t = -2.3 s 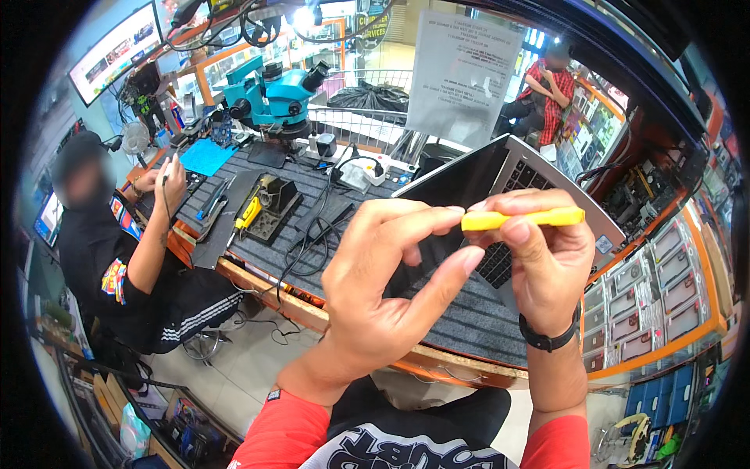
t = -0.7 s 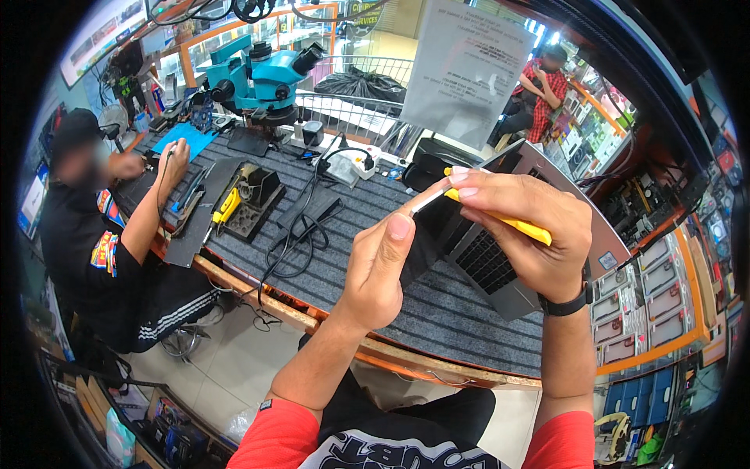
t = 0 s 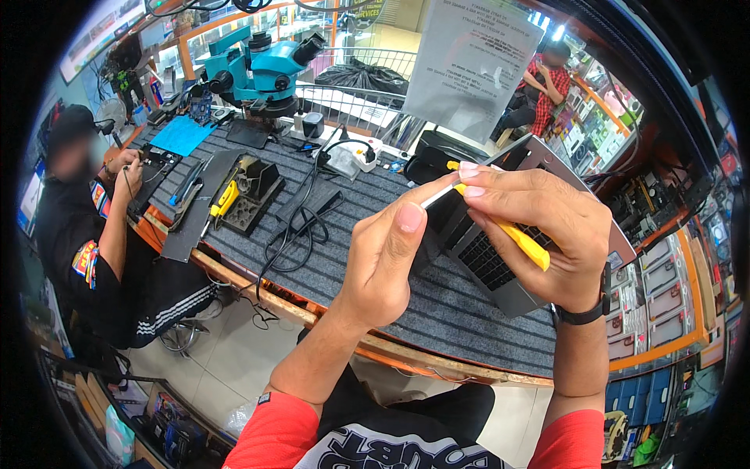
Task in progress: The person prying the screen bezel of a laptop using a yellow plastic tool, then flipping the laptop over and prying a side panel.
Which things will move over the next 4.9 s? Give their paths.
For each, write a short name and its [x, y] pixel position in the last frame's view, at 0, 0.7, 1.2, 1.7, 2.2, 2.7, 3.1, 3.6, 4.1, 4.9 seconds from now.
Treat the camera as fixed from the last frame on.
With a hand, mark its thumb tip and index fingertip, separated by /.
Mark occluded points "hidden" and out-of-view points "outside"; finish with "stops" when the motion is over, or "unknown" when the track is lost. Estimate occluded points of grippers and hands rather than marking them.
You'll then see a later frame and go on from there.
yellow plastic pry tool: [503, 224] [504, 226] [497, 287] [532, 315] [521, 198] [522, 198] [521, 202] [522, 208] [524, 197] [525, 202]
silver laptop: [478, 242] [477, 243] [514, 217] [514, 217] [490, 231] stops
left hand: [406, 204]/[446, 172] [416, 208]/[445, 170] [480, 360]/[476, 292] [472, 329]/[480, 324] [419, 206]/[450, 171] [409, 202]/[454, 175] [411, 200]/[455, 173] unknown
right hand: [481, 213]/[474, 194] [481, 216]/[471, 199] [505, 303]/[500, 272] [480, 342]/[486, 299] [493, 191]/[493, 172] [492, 195]/[491, 174] [488, 197]/[489, 176] [494, 200]/[486, 180] [497, 195]/[489, 172] [493, 196]/[485, 177]

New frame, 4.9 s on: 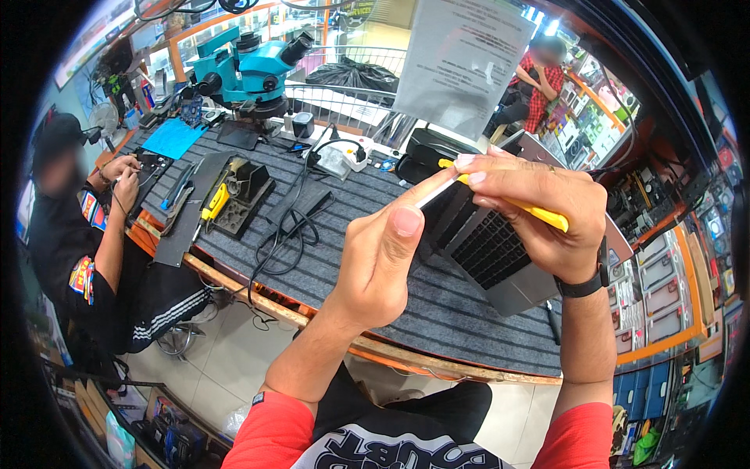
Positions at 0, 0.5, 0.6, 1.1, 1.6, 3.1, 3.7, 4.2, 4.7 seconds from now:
yellow plastic pry tool: [517, 204] [510, 220] [508, 222] [572, 275] [595, 275] [585, 358] [586, 355] stops
silver laptop: [476, 230] [472, 237] [470, 238] [496, 226] [559, 270] [580, 278] [586, 280] [583, 278] [593, 282]
left hand: [404, 207]/[445, 167] [408, 206]/[441, 170] [406, 207]/[440, 172] [406, 204]/[453, 194] [509, 288]/[484, 260] [585, 330]/[553, 323] [593, 323]/[556, 325] [593, 328]/[555, 327] [589, 343]/[558, 330]
right hand: [483, 198]/[474, 179] [471, 213]/[458, 192] [468, 212]/[455, 194] [557, 279]/[554, 256] [602, 279]/[596, 257] [567, 364]/[568, 357] [567, 365]/[575, 359] [555, 366]/[565, 362] [560, 373]/[565, 361]

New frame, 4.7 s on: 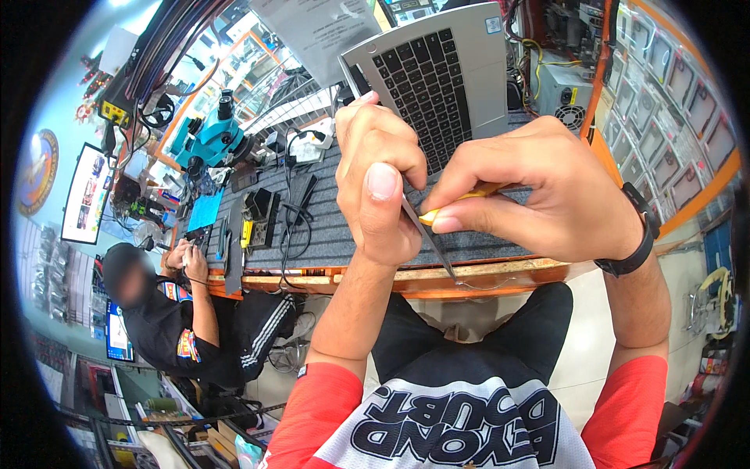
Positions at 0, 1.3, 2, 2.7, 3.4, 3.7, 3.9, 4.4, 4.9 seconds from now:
yellow plastic pry tool: [473, 193] [435, 220] [432, 228] [483, 212] [450, 218] [421, 232] stops
silver laptop: [410, 106] [419, 104] [407, 100] [428, 114] [444, 119] [442, 121] [440, 121] [433, 115] [414, 108]
left hand: [387, 171]/[415, 178] [399, 176]/[414, 184] [406, 173]/[421, 189] [434, 212]/[417, 159] [346, 221]/[407, 185] [358, 215]/[409, 185] [364, 213]/[414, 184] [380, 189]/[425, 180] [389, 186]/[426, 181]
right hand: [443, 227]/[445, 210] [451, 228]/[450, 214] [451, 232]/[441, 220] [463, 235]/[458, 215] [436, 242]/[433, 222] [437, 241]/[435, 224] [439, 240]/[442, 226] [441, 236]/[450, 225] [442, 238]/[445, 228]

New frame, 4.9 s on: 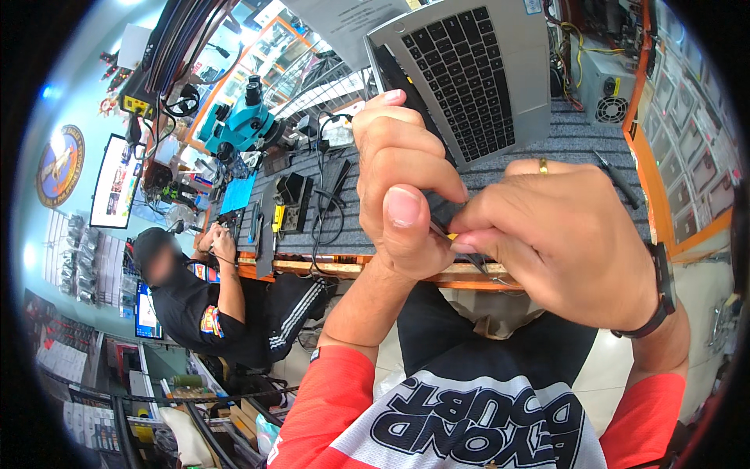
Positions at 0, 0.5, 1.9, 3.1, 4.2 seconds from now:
yellow plastic pry tool: [454, 237] [459, 241] [468, 251] stops
silver laptop: [442, 100] [444, 104] [453, 110] [449, 116] [446, 113]
left hand: [411, 193]/[456, 182] [414, 188]/[457, 185] [409, 181]/[451, 186] [408, 178]/[452, 180] [404, 184]/[447, 185]
right hand: [472, 244]/[475, 234] [482, 245]/[480, 239] [486, 256]/[487, 249] [483, 263]/[488, 255] [477, 258]/[487, 239]

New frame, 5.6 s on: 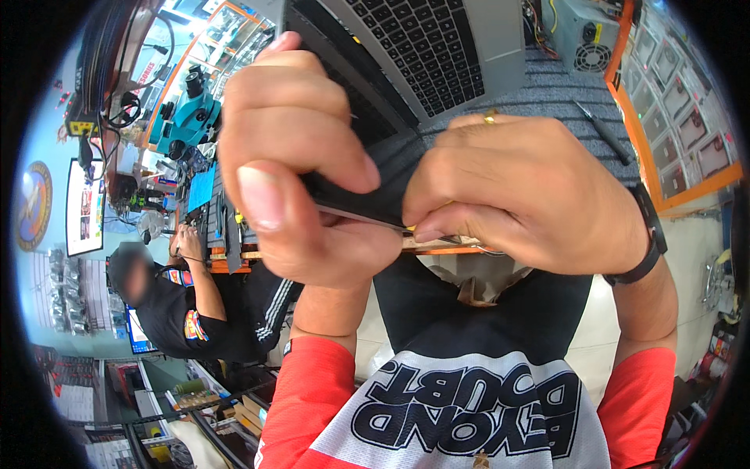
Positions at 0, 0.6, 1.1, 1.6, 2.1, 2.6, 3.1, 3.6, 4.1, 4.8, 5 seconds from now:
yellow plastic pry tool: [411, 229] [419, 230] [429, 232] [440, 236] [432, 234] [419, 229] [398, 216] [538, 141] [552, 181] [569, 178] [578, 168]
silver laptop: [393, 76] [401, 86] [391, 90] [392, 92] [380, 86] [356, 68] [329, 42] [333, 17] [339, 2] [307, 10] [301, 17]
left hand: [269, 181]/[335, 166] [246, 177]/[322, 168] [257, 187]/[335, 167] [261, 190]/[338, 165] [230, 184]/[310, 167] [266, 171]/[343, 164] [285, 178]/[366, 161] [353, 147]/[313, 73] [232, 209]/[246, 127] [241, 289]/[249, 186] [274, 260]/[259, 191]
right hand: [430, 237]/[435, 213] [438, 234]/[442, 214] [450, 231]/[450, 218] [457, 237]/[462, 226] [450, 238]/[449, 225] [437, 231]/[442, 220] [418, 219]/[419, 204] [528, 148]/[516, 141] [540, 177]/[541, 168] [560, 177]/[559, 161] [567, 170]/[559, 165]

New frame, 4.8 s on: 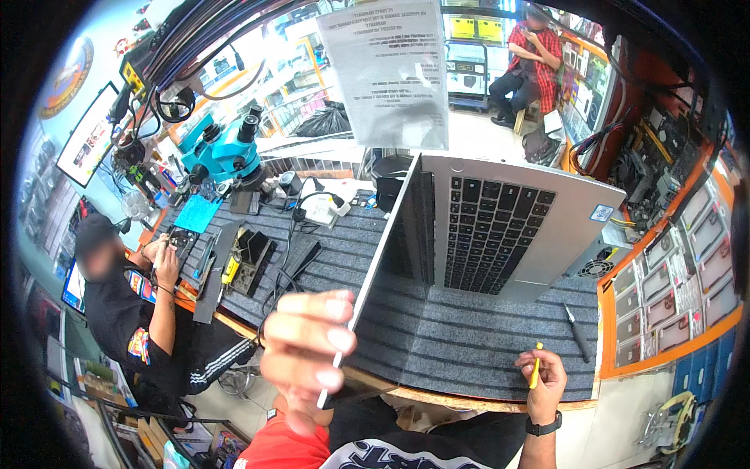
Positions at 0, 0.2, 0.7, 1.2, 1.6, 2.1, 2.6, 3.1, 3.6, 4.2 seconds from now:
yellow plastic pry tool: [536, 367] [545, 361] [547, 345] [495, 180] [479, 149] [435, 158] [432, 156] [430, 156] [432, 143] [587, 134]
silver laptop: [439, 234] [431, 238] [421, 261] [451, 233] [449, 229] [442, 226] [438, 222] [437, 221] [436, 222] [454, 218]
left hand: [293, 437]/[330, 373] [341, 435]/[340, 384] [288, 304]/[355, 236] [401, 153]/[441, 150] [407, 162]/[433, 151] [398, 170]/[437, 149] [399, 193]/[428, 150] [396, 199]/[425, 152] [396, 201]/[427, 150] [380, 200]/[414, 141]
right hand: [529, 364]/[532, 352] [536, 362]/[531, 355] [535, 346]/[538, 337] [474, 186]/[477, 168] [467, 154]/[457, 135] [456, 164]/[436, 145] [453, 161]/[438, 145] [456, 156]/[441, 143] [457, 138]/[447, 128] [580, 151]/[573, 124]

